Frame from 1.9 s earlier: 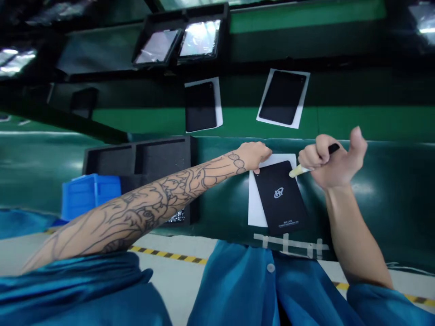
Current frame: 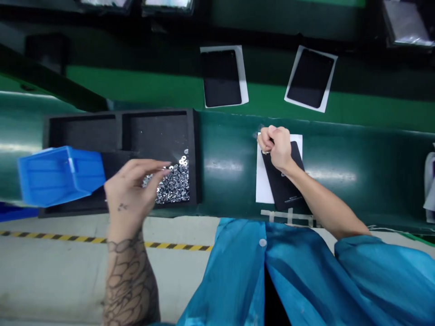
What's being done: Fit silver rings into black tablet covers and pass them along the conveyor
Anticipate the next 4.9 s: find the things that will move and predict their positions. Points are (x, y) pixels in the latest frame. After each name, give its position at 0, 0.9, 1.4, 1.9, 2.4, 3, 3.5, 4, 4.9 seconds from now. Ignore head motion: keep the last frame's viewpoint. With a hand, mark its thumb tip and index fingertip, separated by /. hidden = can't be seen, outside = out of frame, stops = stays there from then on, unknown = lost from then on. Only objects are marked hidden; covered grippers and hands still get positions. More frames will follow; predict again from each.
black tablet cover: (288, 181) (362, 141) (369, 106) outside stops
black tablet cover: (310, 78) (310, 78) (310, 78) (348, 86) (279, 171) stops
white protective sheet: (264, 177) (348, 121) (361, 91) (399, 83) stops
yellow glue tube with black end: hidden hidden hidden hidden (292, 169) (319, 167) (319, 166) (318, 167) (269, 129)
small silver ring: hidden (338, 112) (351, 102) (367, 90) (385, 76) (385, 76) (385, 76) (385, 76) hidden
small silver ring: (171, 168) (296, 171) (264, 180) (258, 177) (248, 148) (266, 140) stops
left hand: (173, 172)/(171, 166) (293, 174)/(294, 173) (259, 182)/(263, 181) (255, 177)/(255, 177) (250, 149)/(247, 149) (266, 142)/(265, 141) (266, 142)/(263, 140) (264, 143)/(265, 124) (178, 188)/(177, 181)
right hand: (268, 129)/(274, 150) (373, 139)/(361, 144) (357, 91)/(367, 90) (369, 74)/(367, 67) (260, 171)/(259, 174) (326, 136)/(317, 138) (323, 137)/(314, 140) (321, 138)/(313, 141) (273, 104)/(276, 130)

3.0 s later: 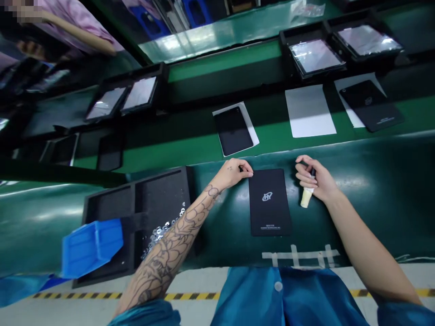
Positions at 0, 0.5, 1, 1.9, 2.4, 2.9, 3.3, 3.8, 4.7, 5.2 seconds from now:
black tablet cover: (269, 202) (269, 202) (269, 202) (269, 202) (269, 202) (269, 202) (269, 202) (301, 175) (354, 104) (354, 104)
black tablet cover: (233, 130) (233, 130) (233, 130) (233, 130) (233, 130) (233, 130) (233, 130) (233, 130) (275, 124) (300, 178)
yellow glue tube with black end: (308, 191) (307, 192) (307, 193) (242, 171) (243, 169) (247, 171) (302, 181) (343, 216) hidden hidden
small silver ring: (251, 174) (251, 173) (251, 174) (252, 172) (252, 172) (252, 172) (252, 172) (279, 149) (336, 83) (336, 83)
small silver ring: hidden hidden hidden hidden hidden (171, 227) (255, 230) (274, 227) (260, 221) (219, 212)
left hand: (253, 176)/(252, 174) (252, 175)/(250, 174) (251, 177)/(250, 158) (178, 240)/(178, 232) (176, 236)/(178, 232) (170, 230)/(171, 226) (253, 237)/(255, 224) (265, 225)/(272, 223) (254, 225)/(261, 223) (222, 215)/(225, 213)
right hand: (304, 160)/(299, 162) (301, 162)/(295, 165) (300, 163)/(296, 166) (237, 153)/(251, 169) (238, 161)/(252, 172) (240, 164)/(253, 174) (289, 168)/(289, 178) (327, 184)/(325, 173) (289, 122)/(292, 121) (291, 185)/(295, 182)

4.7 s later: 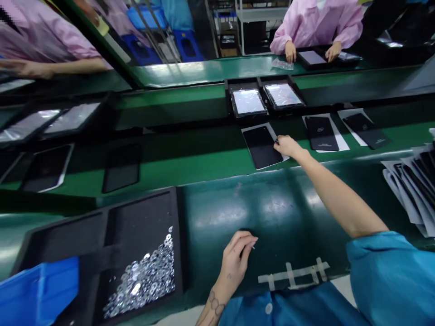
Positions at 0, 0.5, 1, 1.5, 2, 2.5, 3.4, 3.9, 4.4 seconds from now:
black tablet cover: (262, 146) (285, 196) (259, 226) stops
white protective sheet: (273, 135) (273, 135) (273, 135) (272, 142) (249, 148) (247, 152) stops
yellow glue tube with black end: hidden hidden hidden hidden hidden (267, 167) (238, 201) (229, 201) hidden
small silver ring: (256, 240) (217, 233) (231, 213) (237, 201) stops
left hand: (249, 245)/(256, 242) (217, 236)/(220, 234) (230, 213)/(230, 214) (236, 201)/(236, 201) (238, 203)/(235, 195) (241, 202)/(232, 194) (157, 267)/(158, 263) (161, 262)/(160, 254) (169, 242)/(168, 236)
right hand: (274, 145)/(276, 144) (284, 201)/(286, 198) (250, 231)/(244, 225) (275, 157)/(283, 144) (243, 162)/(251, 150) (241, 154)/(247, 151) (234, 185)/(249, 198) (224, 190)/(239, 202) (228, 194)/(240, 205)

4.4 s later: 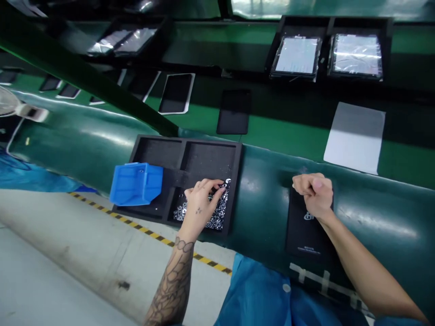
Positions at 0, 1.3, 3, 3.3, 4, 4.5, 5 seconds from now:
black tablet cover: (234, 111) (234, 111) (234, 111) (269, 117) (305, 230) (320, 245) (309, 237)
yellow glue tube with black end: hidden (367, 221) hidden hidden (338, 245) (368, 244) (364, 223)
small silver ring: (224, 186) (281, 224) (295, 222) (292, 218) (292, 206) (291, 197) (297, 197)
left hand: (223, 190)/(223, 184) (276, 229)/(276, 225) (290, 225)/(298, 222) (285, 224)/(292, 220) unknown
right hand: (310, 181)/(310, 196) (373, 199)/(346, 201) (290, 130)/(295, 124) (278, 114)/(283, 114) (286, 240)/(281, 222) (336, 220)/(330, 214) (347, 189)/(336, 185)

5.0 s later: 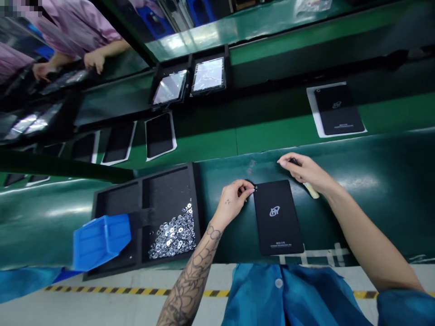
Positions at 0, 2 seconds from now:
yellow glue tube with black end: (308, 186) (257, 185)
left hand: (253, 189)/(253, 190) (249, 185)/(244, 176)
right hand: (284, 164)/(281, 163) (256, 165)/(256, 182)

